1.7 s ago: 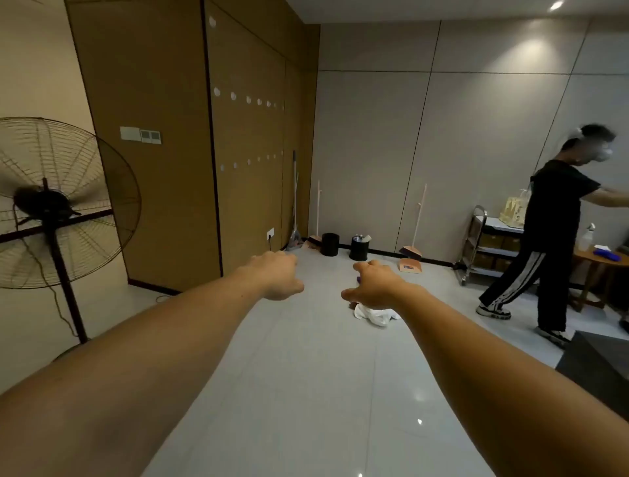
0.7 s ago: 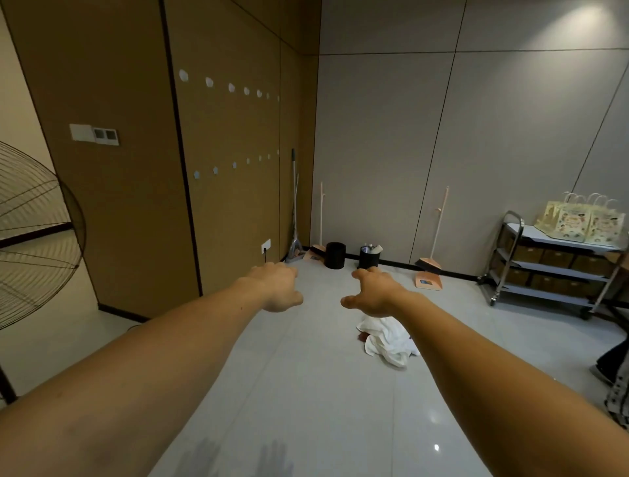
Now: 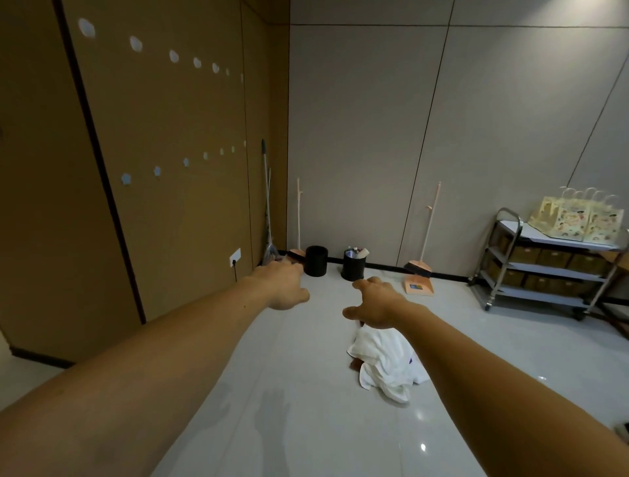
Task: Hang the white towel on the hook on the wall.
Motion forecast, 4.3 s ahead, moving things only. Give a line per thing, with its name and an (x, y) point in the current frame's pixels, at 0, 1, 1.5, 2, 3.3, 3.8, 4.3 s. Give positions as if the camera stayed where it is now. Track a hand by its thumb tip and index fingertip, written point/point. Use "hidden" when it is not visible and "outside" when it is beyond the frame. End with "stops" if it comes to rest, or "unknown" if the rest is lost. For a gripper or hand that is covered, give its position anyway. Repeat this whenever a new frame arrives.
white towel: (385, 364) (385, 364) (385, 364) (385, 364) (376, 363) (374, 344) (376, 307)
left hand: (307, 291)/(300, 267) (313, 217)/(311, 213) (325, 215)/(324, 212) (353, 228)/(354, 225) (368, 336)/(368, 335) (376, 314)/(377, 316) (373, 267)/(372, 267)
right hand: (342, 311)/(354, 283) (329, 229)/(336, 218) (337, 225)/(343, 219) (361, 234)/(369, 232) (383, 354)/(388, 356) (386, 308)/(383, 312) (378, 266)/(377, 271)

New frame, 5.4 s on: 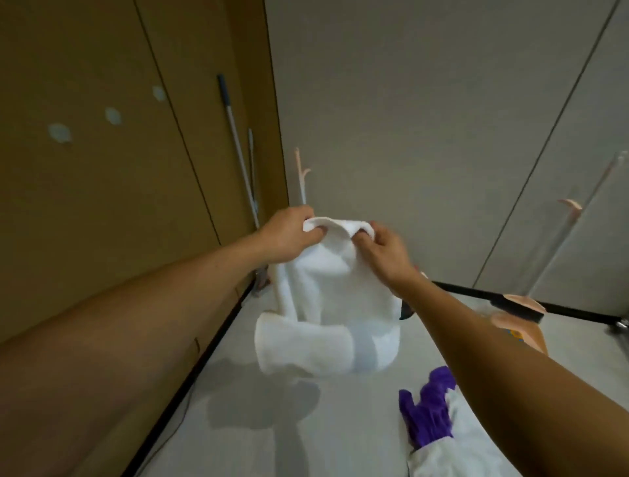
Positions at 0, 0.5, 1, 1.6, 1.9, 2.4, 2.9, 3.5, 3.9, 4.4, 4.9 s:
white towel: (334, 305) (190, 333) (2, 364) outside outside outside outside outside outside outside outside
left hand: (327, 228)/(312, 233) (188, 247)/(191, 228) outside outside outside outside outside unknown
right hand: (351, 232)/(350, 240) (175, 244)/(172, 234) outside outside outside outside outside outside outside outside outside

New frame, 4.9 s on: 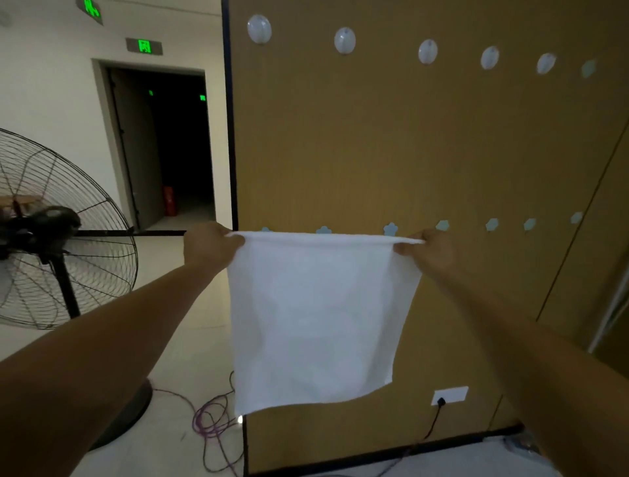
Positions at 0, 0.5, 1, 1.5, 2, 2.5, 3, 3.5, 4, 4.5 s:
white towel: (319, 317) (272, 294) (261, 284) (281, 184) (260, 131) (260, 125) (261, 129) (264, 137) (272, 138) (264, 140)
left hand: (236, 237)/(233, 243) (196, 210)/(205, 200) (253, 208)/(234, 221) (251, 112)/(248, 118) (245, 9)/(237, 14) (244, 28)/(232, 32) (248, 53)/(244, 50) (252, 65)/(247, 62) (246, 87)/(246, 76) (261, 83)/(244, 63)
right hand: (396, 247)/(406, 246) (365, 223)/(362, 215) (296, 214)/(310, 220) (290, 125)/(301, 133) (280, 13)/(285, 19) (271, 26)/(282, 31) (267, 50)/(270, 56) (265, 93)/(273, 79) (265, 100)/(268, 103) (278, 89)/(271, 84)

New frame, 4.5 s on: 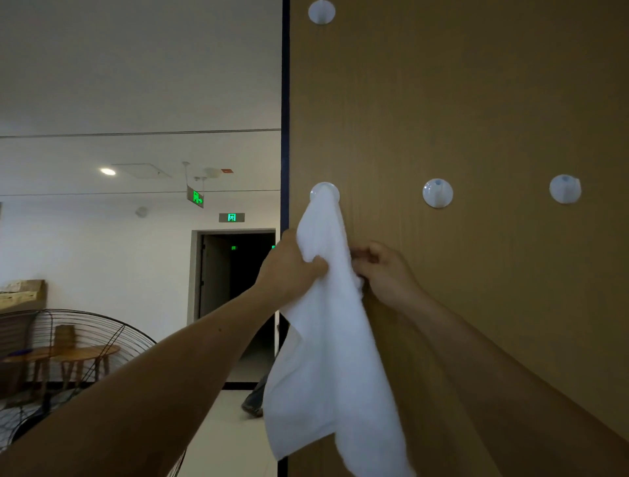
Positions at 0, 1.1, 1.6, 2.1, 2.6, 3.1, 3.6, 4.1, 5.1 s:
white towel: (332, 339) (327, 338) (344, 333) (337, 324) (322, 352) stops
left hand: (326, 255)/(305, 234) (317, 244)/(307, 240) (316, 270)/(314, 270) (311, 348)/(297, 366) outside unknown
right hand: (352, 261)/(341, 256) (323, 254)/(342, 235) (340, 280)/(347, 260) (355, 369)/(385, 333) outside unknown

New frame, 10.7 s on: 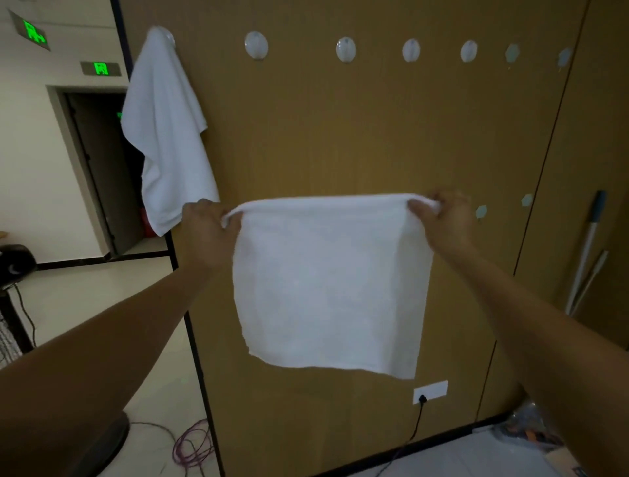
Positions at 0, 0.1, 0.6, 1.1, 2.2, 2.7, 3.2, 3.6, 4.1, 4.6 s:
white towel: (332, 283) (339, 297) (332, 311) (312, 297) (261, 150) (264, 135) (269, 144) (264, 141) (264, 141) (269, 142)
left hand: (234, 215)/(229, 224) (238, 255)/(230, 260) (248, 249)/(241, 254) (273, 182)/(266, 199) (239, 48)/(235, 61) (237, 27)/(228, 36) (242, 61)/(228, 51) (262, 76)/(249, 56) (257, 93)/(251, 83) (262, 122)/(250, 116)
right hand: (411, 203)/(424, 204) (392, 245)/(402, 247) (406, 241)/(407, 243) (338, 205)/(345, 199) (272, 53)/(282, 61) (269, 28)/(278, 32) (284, 64)/(283, 47) (263, 79)/(269, 69) (265, 101)/(260, 89) (271, 121)/(281, 113)

